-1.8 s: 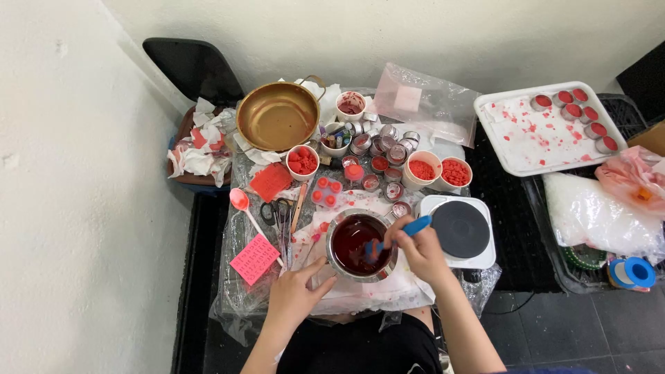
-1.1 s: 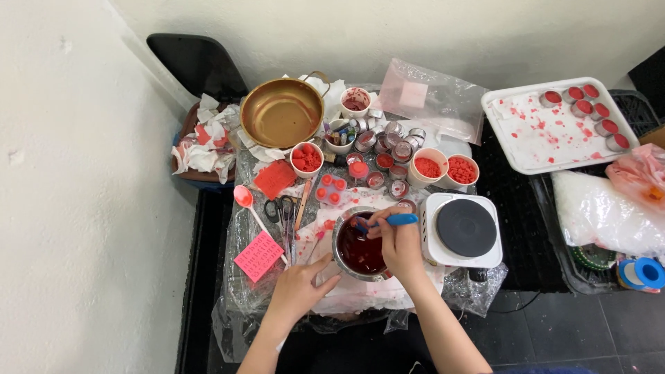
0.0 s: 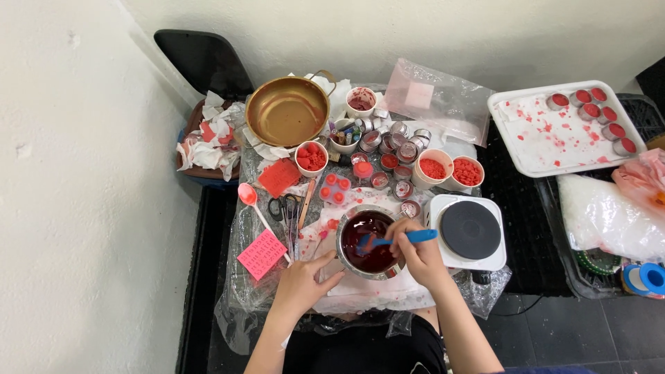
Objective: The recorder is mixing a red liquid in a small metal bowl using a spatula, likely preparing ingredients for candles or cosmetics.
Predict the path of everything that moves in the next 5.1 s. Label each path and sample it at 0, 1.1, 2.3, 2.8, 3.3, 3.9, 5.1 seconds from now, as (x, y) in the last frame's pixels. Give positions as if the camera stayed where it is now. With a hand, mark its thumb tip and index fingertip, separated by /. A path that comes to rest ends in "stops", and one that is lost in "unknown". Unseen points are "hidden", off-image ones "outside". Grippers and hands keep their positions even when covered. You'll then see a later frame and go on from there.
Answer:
blue-handled spatula: (399, 240) (399, 237) (415, 236) (414, 250) stops
left hand: (343, 276)/(334, 254) (345, 275)/(334, 253) (343, 277)/(334, 254) (378, 299)/(372, 269) (389, 284)/(387, 274) (385, 277)/(381, 274) (385, 280)/(384, 281)
right hand: (401, 234)/(397, 243) (393, 227)/(389, 238) (411, 220)/(403, 233) (412, 237)/(403, 247) (414, 238)/(405, 248) (411, 238)/(403, 247) (414, 241)/(409, 250)

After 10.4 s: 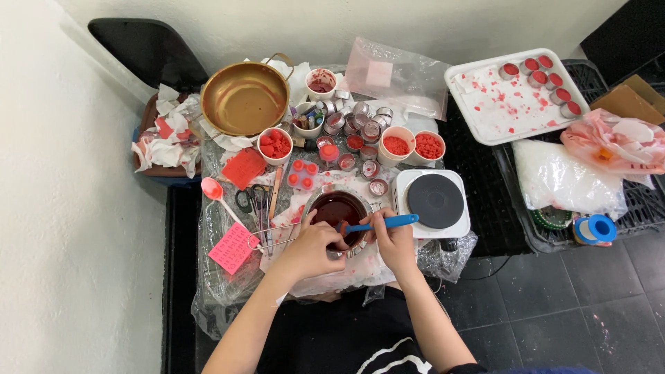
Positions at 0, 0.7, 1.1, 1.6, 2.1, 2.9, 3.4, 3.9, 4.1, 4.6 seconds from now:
blue-handled spatula: (378, 224) (377, 224) (376, 228) (377, 233) (382, 230) (383, 229) (381, 229) (380, 225) (377, 224) (365, 221)
left hand: (342, 262)/(341, 255) (341, 249)/(340, 247) (327, 229)/(329, 225) (301, 231)/(307, 209) (322, 258)/(298, 218) (307, 264)/(301, 232) stops
right hand: (376, 214)/(371, 225) (374, 216)/(370, 226) (373, 220)/(364, 223) (371, 220)/(370, 225) (381, 214)/(374, 223) (381, 209)/(372, 222) (375, 208)/(371, 224) (375, 206)/(368, 219) (372, 205)/(366, 217) (360, 202)/(357, 215)

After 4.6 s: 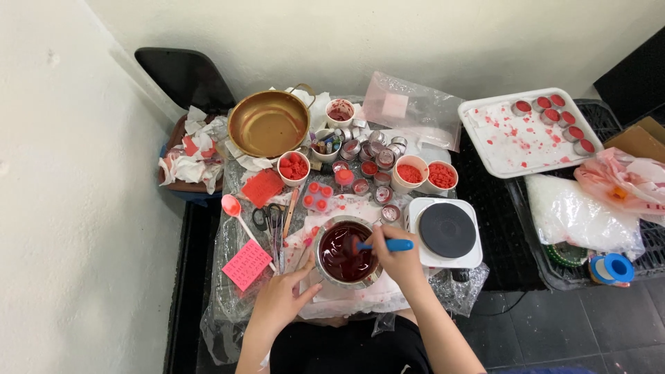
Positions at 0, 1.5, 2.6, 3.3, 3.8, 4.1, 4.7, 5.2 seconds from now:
blue-handled spatula: (378, 245) (380, 248) (385, 235) (384, 243) (384, 243) (388, 242) (389, 255) (389, 255)
left hand: (320, 288)/(314, 253) (320, 288)/(315, 252) (322, 288)/(316, 256) (322, 287)/(316, 256) (321, 287)/(317, 252) (323, 289)/(316, 261) (315, 216)/(309, 199) (308, 212)/(308, 205)
right hand: (374, 227)/(371, 239) (374, 226)/(371, 244) (379, 216)/(376, 231) (377, 224)/(376, 242) (376, 225)/(375, 244) (383, 223)/(378, 239) (383, 235)/(381, 250) (384, 234)/(382, 252)

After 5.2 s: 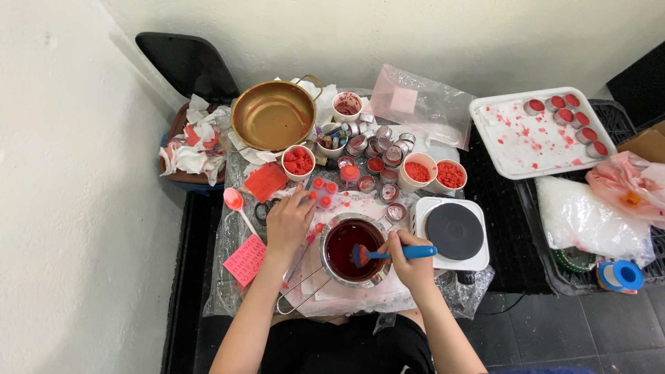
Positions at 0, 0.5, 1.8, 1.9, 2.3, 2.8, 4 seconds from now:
left hand: (312, 207)/(313, 200) (330, 233)/(329, 219) (362, 292)/(321, 228) (361, 292)/(322, 227) (361, 293)/(323, 228) (359, 296)/(322, 227) (369, 296)/(329, 217)

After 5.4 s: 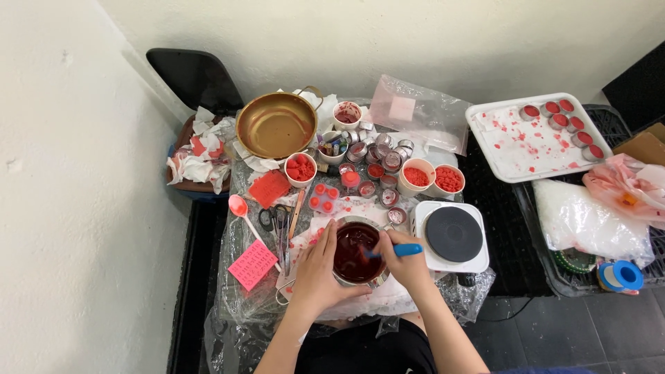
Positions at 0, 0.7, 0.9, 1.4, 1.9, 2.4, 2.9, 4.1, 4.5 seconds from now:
blue-handled spatula: (392, 251) (390, 248) (395, 246) (400, 250) (373, 223) (373, 236) (393, 231) (394, 260) (395, 251)
right hand: (381, 234)/(379, 250) (383, 232)/(381, 244) (392, 227)/(386, 240) (393, 250)/(400, 248) (370, 221)/(372, 218) (372, 233)/(374, 229) (389, 229)/(391, 226) (391, 244)/(386, 257) (388, 239)/(384, 249)

